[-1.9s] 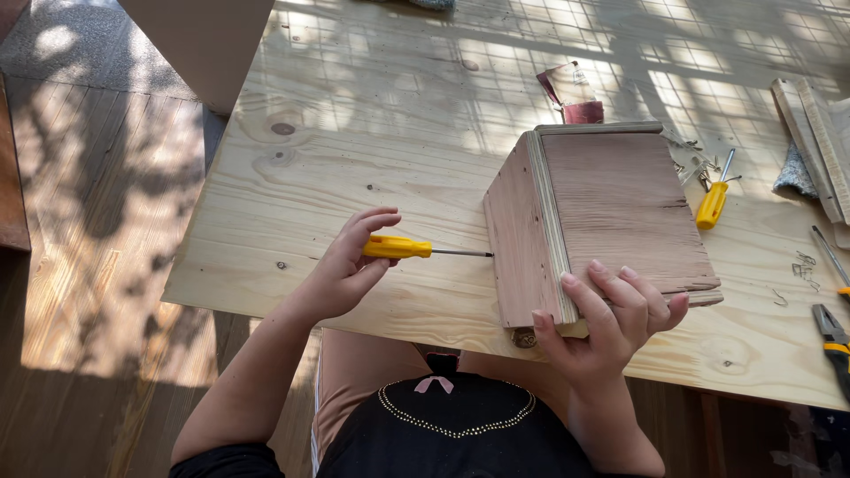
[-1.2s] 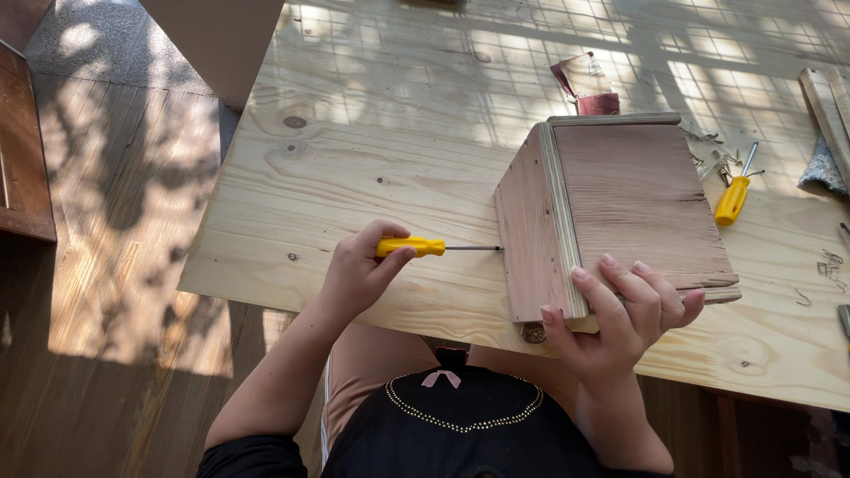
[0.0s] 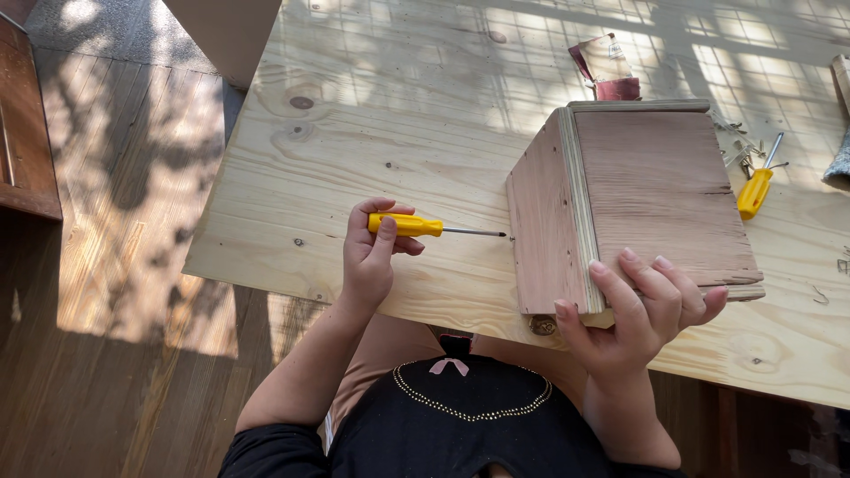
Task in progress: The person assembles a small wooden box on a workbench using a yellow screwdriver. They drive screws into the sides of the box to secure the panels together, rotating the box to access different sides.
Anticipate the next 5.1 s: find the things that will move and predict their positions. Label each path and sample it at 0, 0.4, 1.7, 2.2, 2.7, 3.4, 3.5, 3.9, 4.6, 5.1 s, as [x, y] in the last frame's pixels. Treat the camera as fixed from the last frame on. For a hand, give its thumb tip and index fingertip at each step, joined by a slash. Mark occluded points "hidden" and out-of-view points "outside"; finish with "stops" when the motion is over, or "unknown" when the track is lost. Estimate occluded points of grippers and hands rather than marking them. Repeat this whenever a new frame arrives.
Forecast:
long yellow screwdriver: [426, 227] [434, 229] [431, 227] [434, 235] [435, 233] [428, 248] [391, 259] [408, 243] [423, 233] [421, 233]
square plywood panel with holes: [552, 218] [552, 217] [550, 216] [552, 217] [550, 217] [550, 217] [550, 216] [550, 209] [535, 207] [543, 205]
left hand: [388, 220]/[392, 207] [396, 220]/[400, 207] [401, 230]/[387, 182] [402, 244]/[405, 203] [403, 236]/[402, 202] [408, 241]/[401, 222] [372, 240]/[356, 235] [472, 239]/[479, 251] [488, 235]/[479, 236] [472, 226]/[473, 237]

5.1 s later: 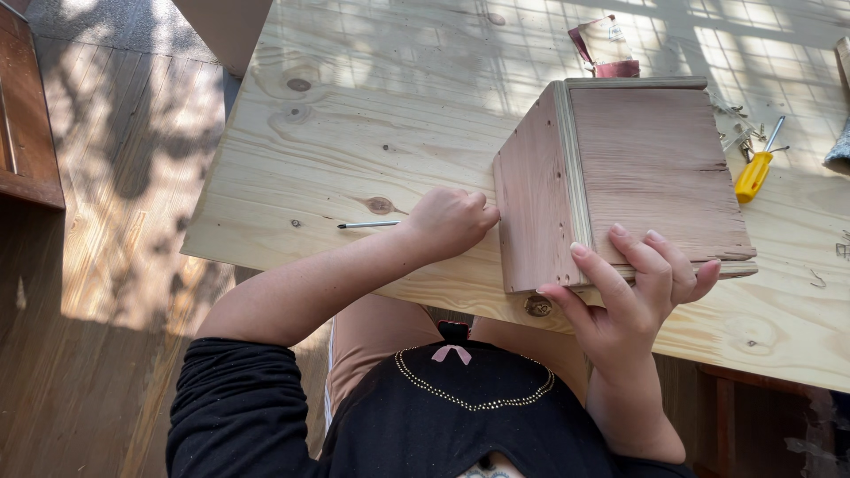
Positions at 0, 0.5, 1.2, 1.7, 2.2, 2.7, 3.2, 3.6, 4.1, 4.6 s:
long yellow screwdriver: [417, 223] [414, 237] [404, 278] [349, 236] [659, 368] [802, 361] [822, 365] [805, 365] [804, 360] [799, 357]
small metal screw: hidden [483, 261] outside hidden hidden hidden hidden hidden hidden hidden
left hand: [468, 216]/[469, 227] [466, 255]/[466, 249] [330, 316]/[363, 273] [254, 244]/[267, 208] [577, 424]/[584, 437] outside unknown
right hand: [546, 285]/[574, 258] [605, 382]/[656, 370] outside outside [669, 436]/[670, 411] [742, 362]/[777, 369] [769, 363]/[809, 361] [763, 364]/[801, 363] [754, 358]/[791, 356] [754, 357]/[790, 355]

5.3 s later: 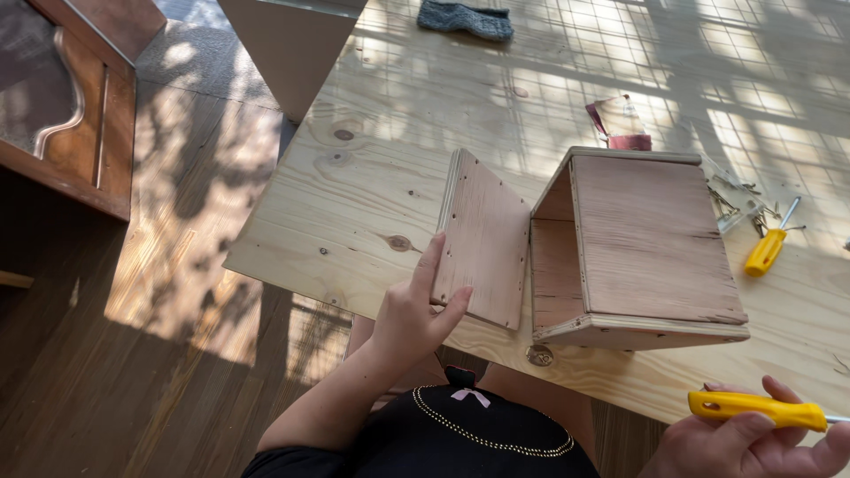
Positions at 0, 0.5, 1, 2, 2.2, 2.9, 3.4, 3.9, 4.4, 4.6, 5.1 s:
long yellow screwdriver: [797, 416] [784, 391] [772, 370] [724, 345] [732, 325] [726, 278] [792, 296] [563, 302] [423, 264] [427, 270] [446, 277]
wooden box: [635, 248] [635, 248] [635, 248] [607, 241] [571, 212] [539, 175] [587, 185] [595, 189] stops
square plywood panel with holes: [482, 240] [369, 128] [363, 112] stops
left hand: [465, 294]/[439, 238] [324, 145]/[308, 130] [316, 125]/[302, 116] [538, 177]/[547, 166] [500, 158]/[501, 155] [473, 133]/[473, 130] [555, 105]/[558, 73] [548, 456]/[579, 318] [430, 305]/[413, 277] [422, 300]/[416, 281] [442, 304]/[437, 285]

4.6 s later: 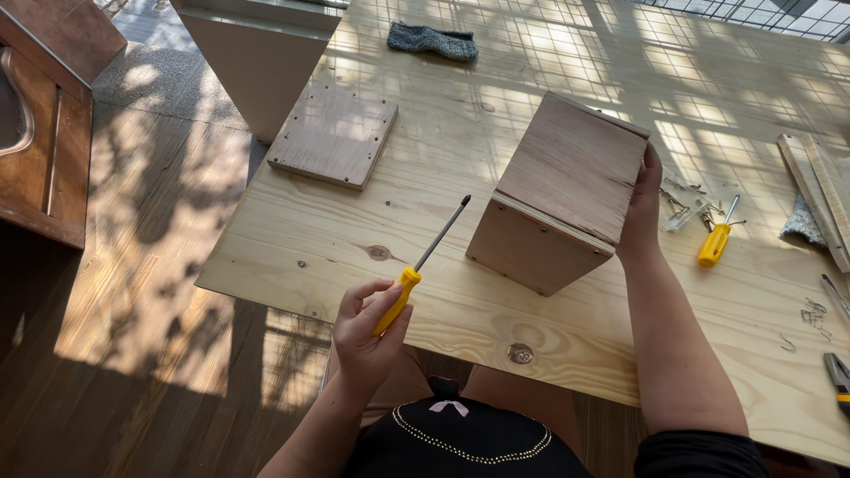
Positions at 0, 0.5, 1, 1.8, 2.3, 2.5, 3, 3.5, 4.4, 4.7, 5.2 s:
long yellow screwdriver: [410, 276] [429, 282] [415, 240] [412, 165] [408, 174] [406, 177] [406, 178] [405, 174] [402, 178] [402, 171] [401, 178]
wooden box: [558, 193] [561, 194] [577, 208] stops
small metal screw: [501, 207] [501, 207] [498, 192] [501, 159] [496, 164] stops
left hand: [407, 306]/[400, 287] [426, 310]/[421, 290] [402, 269]/[386, 240] [359, 166]/[364, 153] [337, 177]/[341, 135] [344, 174]/[351, 171] [354, 178]/[342, 175] [355, 177]/[339, 153] [349, 173]/[339, 167] [338, 176]/[327, 135] [320, 177]/[311, 140]
right hand: [605, 178]/[642, 139] [604, 181]/[638, 154] [633, 194]/[702, 166] [678, 236]/[690, 212] [674, 240]/[686, 218] stops

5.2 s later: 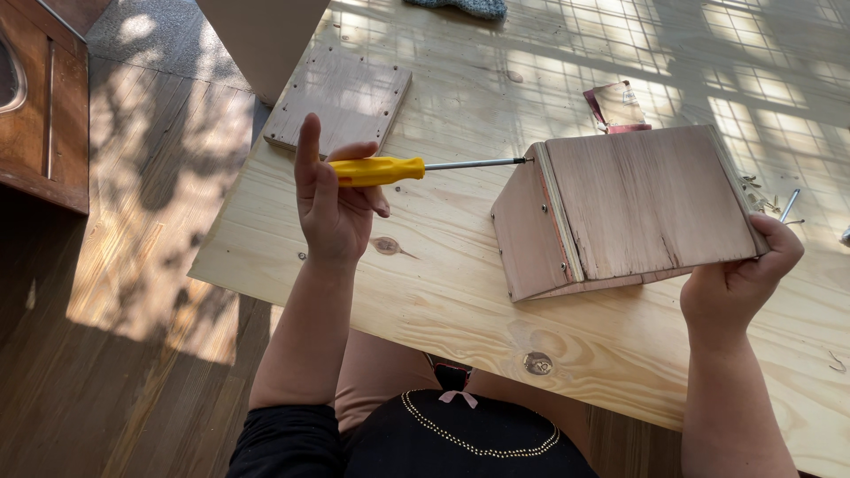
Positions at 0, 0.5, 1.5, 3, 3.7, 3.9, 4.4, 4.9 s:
left hand: [320, 166]/[310, 120] [343, 173]/[344, 138] [345, 175]/[323, 130] [349, 168]/[342, 128] [354, 155]/[334, 119] [351, 169]/[331, 112] [346, 166]/[322, 108] [354, 162]/[330, 111]

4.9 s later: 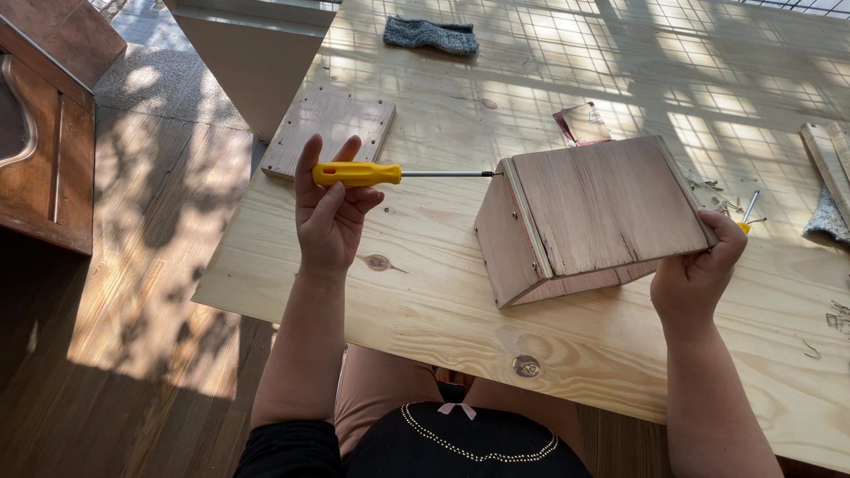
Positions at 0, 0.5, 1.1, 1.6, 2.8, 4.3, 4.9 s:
long yellow screwdriver: [393, 174] [393, 179] [391, 184] [395, 178] [359, 196] [486, 366] [404, 370]
small metal screw: [497, 174] [497, 172] [492, 177] [497, 175] [501, 177] [573, 383] [743, 189]
left hand: [341, 184]/[317, 140] [324, 180]/[319, 139] [322, 181]/[336, 166] [345, 184]/[331, 143] [300, 182]/[287, 159] [559, 395]/[554, 395] [376, 376]/[383, 366]
right hand: [686, 244]/[708, 217] [684, 244]/[706, 217] [723, 445]/[701, 402] [449, 426]/[433, 423] [619, 477]/[572, 429] [571, 406]/[570, 396] [740, 199]/[752, 198]

